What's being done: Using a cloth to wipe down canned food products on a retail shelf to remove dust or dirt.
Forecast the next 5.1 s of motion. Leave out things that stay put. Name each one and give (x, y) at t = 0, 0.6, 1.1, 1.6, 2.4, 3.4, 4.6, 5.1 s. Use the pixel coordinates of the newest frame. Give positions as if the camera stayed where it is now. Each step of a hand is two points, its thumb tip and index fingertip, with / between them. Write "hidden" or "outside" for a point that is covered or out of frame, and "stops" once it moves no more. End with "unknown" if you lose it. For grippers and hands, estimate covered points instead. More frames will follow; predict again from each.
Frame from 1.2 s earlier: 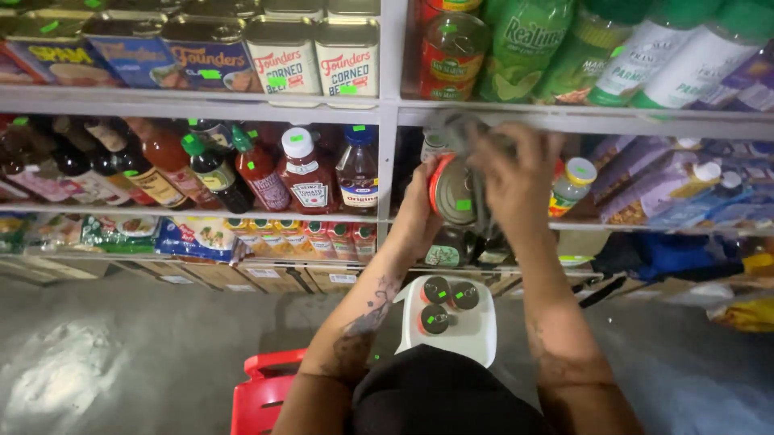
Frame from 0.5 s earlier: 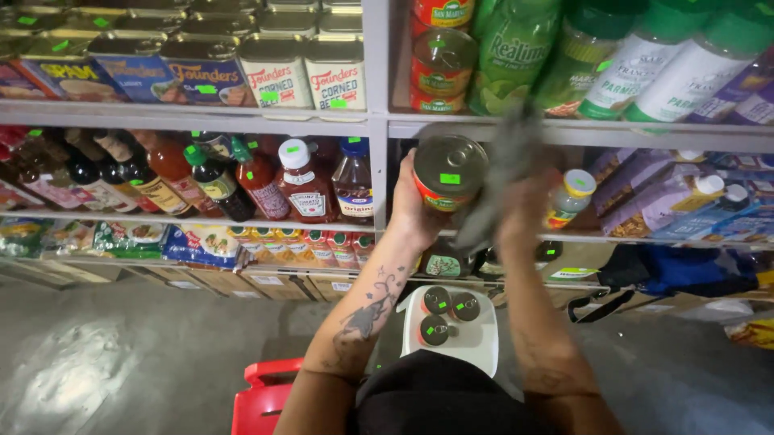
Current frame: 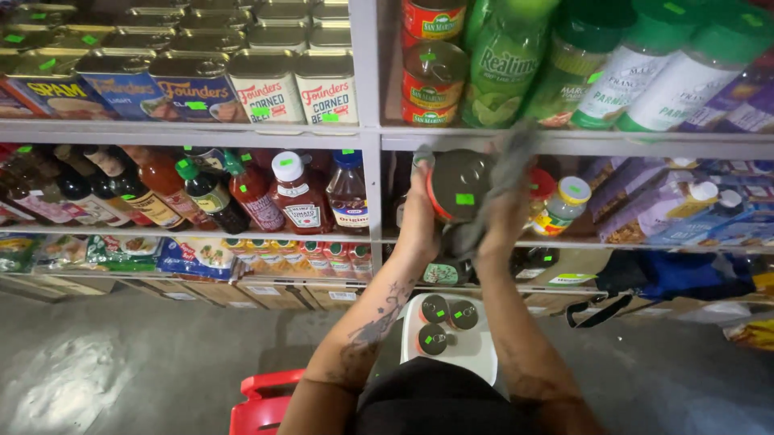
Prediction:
red and yellow food can: (460, 186) (454, 195) (477, 191) (458, 189) (464, 206) (484, 203) (463, 191) (456, 189)
gray cloth: (502, 187) (512, 169) (512, 150) (492, 177) (470, 173) (518, 210) (518, 266) (500, 210)
left hand: (426, 159)/(446, 161) (428, 175)/(445, 178) (435, 164)/(460, 162) (434, 155)/(463, 168) (491, 244)/(442, 140) (494, 247)/(462, 157) (470, 227)/(462, 157) (478, 228)/(443, 151)
right hand: (502, 173)/(510, 149) (542, 157)/(542, 137) (538, 173)/(530, 165) (532, 162)/(529, 142) (474, 185)/(480, 174) (504, 172)/(521, 152) (483, 227)/(479, 218) (500, 172)/(504, 163)

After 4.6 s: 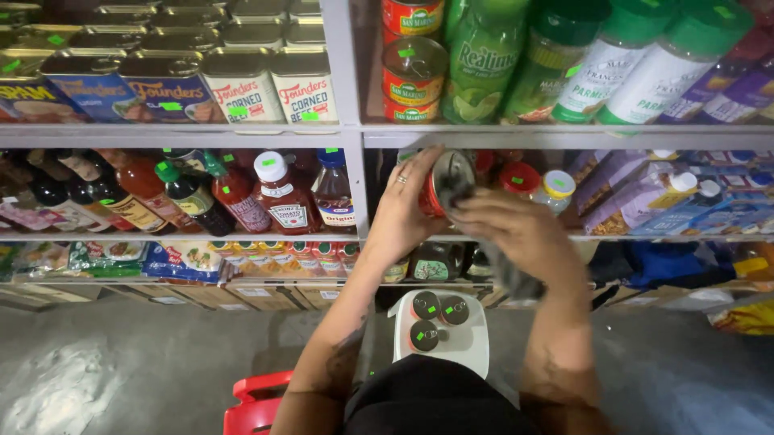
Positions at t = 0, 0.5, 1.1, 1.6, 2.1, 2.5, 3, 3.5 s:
red and yellow food can: (446, 184) (439, 181) (434, 157) (439, 174) (425, 188) (421, 203) (417, 189) (422, 198)
gray cloth: (502, 256) (483, 201) (457, 173) (467, 186) (463, 212) (443, 188) (424, 246) (452, 158)
left hand: (455, 219)/(444, 149) (462, 219)/(425, 144) (441, 163)/(452, 173) (465, 208)/(426, 140) (383, 159)/(445, 174) (412, 157)/(438, 153) (394, 147)/(422, 141) (406, 164)/(426, 162)
right hand: (467, 218)/(462, 209) (483, 164)/(486, 155) (458, 189)/(455, 168) (491, 173)/(496, 158) (471, 188)/(465, 171) (451, 201)/(433, 184) (431, 237)/(413, 226) (454, 191)/(444, 182)

